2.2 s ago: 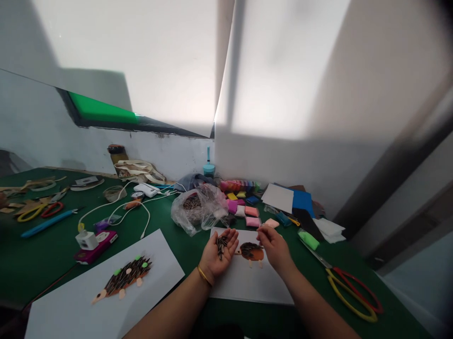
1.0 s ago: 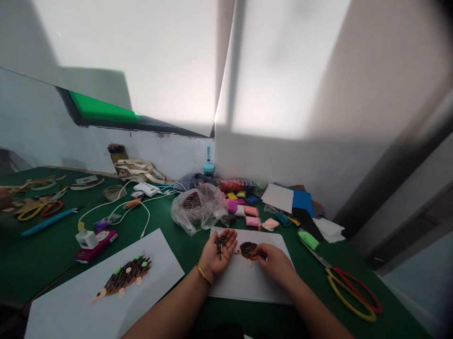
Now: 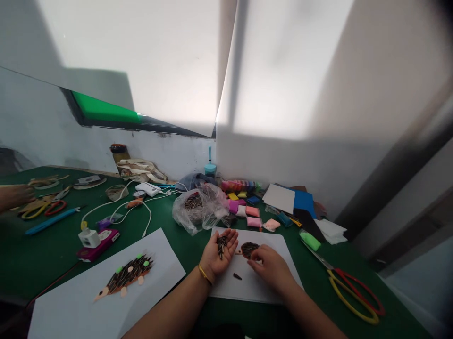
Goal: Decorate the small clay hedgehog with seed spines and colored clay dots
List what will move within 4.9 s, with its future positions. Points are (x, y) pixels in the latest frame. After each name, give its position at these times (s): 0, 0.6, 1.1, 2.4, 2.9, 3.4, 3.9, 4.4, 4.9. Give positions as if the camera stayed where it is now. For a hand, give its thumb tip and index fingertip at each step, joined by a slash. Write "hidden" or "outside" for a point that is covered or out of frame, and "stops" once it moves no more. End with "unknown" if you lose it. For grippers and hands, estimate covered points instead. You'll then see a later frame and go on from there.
right hand: (250, 262)/(251, 263) (253, 255)/(255, 258) (259, 250)/(253, 250) (257, 255)/(252, 255) (254, 253)/(249, 252) (256, 253)/(253, 256) (255, 252)/(251, 254) stops

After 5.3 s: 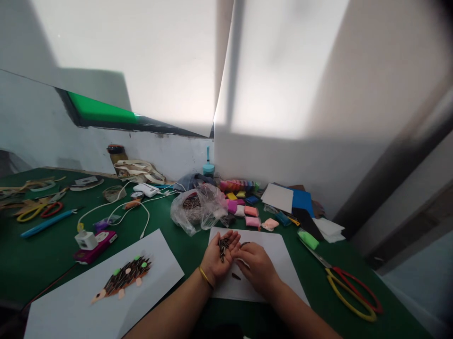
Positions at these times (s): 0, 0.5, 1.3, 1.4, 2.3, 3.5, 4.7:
dark sunflower seed: (233, 258) (241, 245) (250, 255) stops
right hand: (239, 259)/(233, 257) (246, 244)/(240, 244) (258, 255)/(252, 252) (257, 256)/(252, 254) (254, 256)/(250, 256) (254, 255)/(250, 257) (254, 254)/(250, 253)

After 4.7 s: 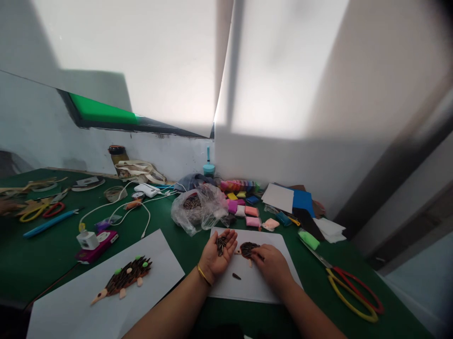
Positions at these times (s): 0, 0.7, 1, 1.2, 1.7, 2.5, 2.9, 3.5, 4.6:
dark sunflower seed: hidden (228, 242) (232, 239) (258, 239) (255, 247) (253, 248) (252, 248) (252, 247) hidden
left hand: (219, 231)/(227, 231) (227, 233)/(237, 232) (225, 233)/(235, 232) (220, 232)/(228, 230) (220, 231)/(227, 231) (220, 231)/(227, 231) (220, 231)/(227, 231) (220, 231)/(227, 231) (222, 232)/(232, 231)
right hand: (254, 254)/(251, 253) (235, 248)/(229, 243) (242, 242)/(235, 240) (262, 240)/(257, 238) (261, 250)/(256, 250) (258, 250)/(253, 249) (257, 250)/(252, 250) (257, 250)/(253, 250) (248, 249)/(244, 249)

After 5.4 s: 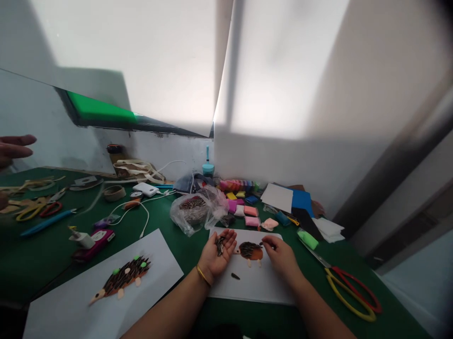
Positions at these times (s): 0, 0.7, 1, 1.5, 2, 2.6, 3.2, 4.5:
right hand: (266, 242)/(261, 239) (257, 241)/(252, 241) (259, 240)/(255, 239) (259, 248)/(256, 250) (257, 246)/(254, 249) (260, 248)/(257, 247) (258, 246)/(255, 248) (266, 245)/(261, 243)

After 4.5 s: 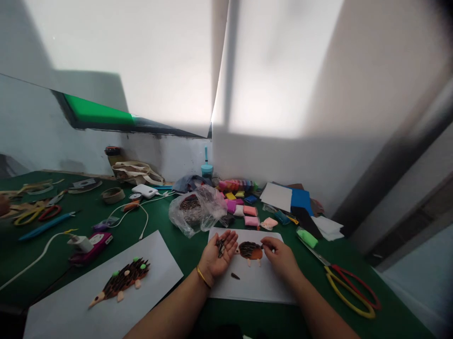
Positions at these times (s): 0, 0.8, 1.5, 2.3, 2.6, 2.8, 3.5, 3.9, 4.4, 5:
dark sunflower seed: hidden hidden hidden hidden hidden hidden hidden hidden (231, 244) (260, 246)
right hand: (266, 245)/(261, 243) (260, 250)/(254, 250) (259, 250)/(254, 250) (257, 249)/(254, 251) (258, 250)/(254, 251) (257, 249)/(253, 251) (260, 249)/(254, 248) (260, 249)/(254, 249) (239, 249)/(234, 248) (264, 246)/(260, 243)

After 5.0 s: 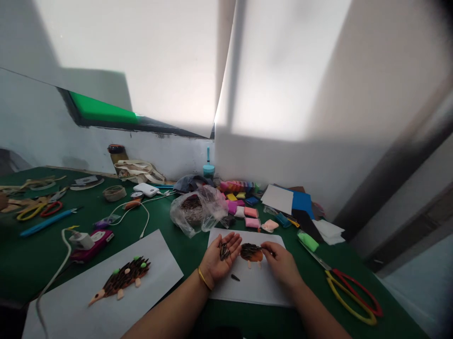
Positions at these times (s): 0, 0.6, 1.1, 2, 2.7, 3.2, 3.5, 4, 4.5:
dark sunflower seed: hidden hidden hidden hidden hidden hidden (228, 255) (240, 250) (242, 247)
right hand: (265, 248)/(260, 245) (261, 255)/(255, 254) (258, 254)/(253, 256) (259, 255)/(254, 257) (237, 265)/(231, 264) (249, 252)/(242, 239) (234, 257)/(229, 254) (245, 248)/(240, 251) (251, 248)/(243, 246)

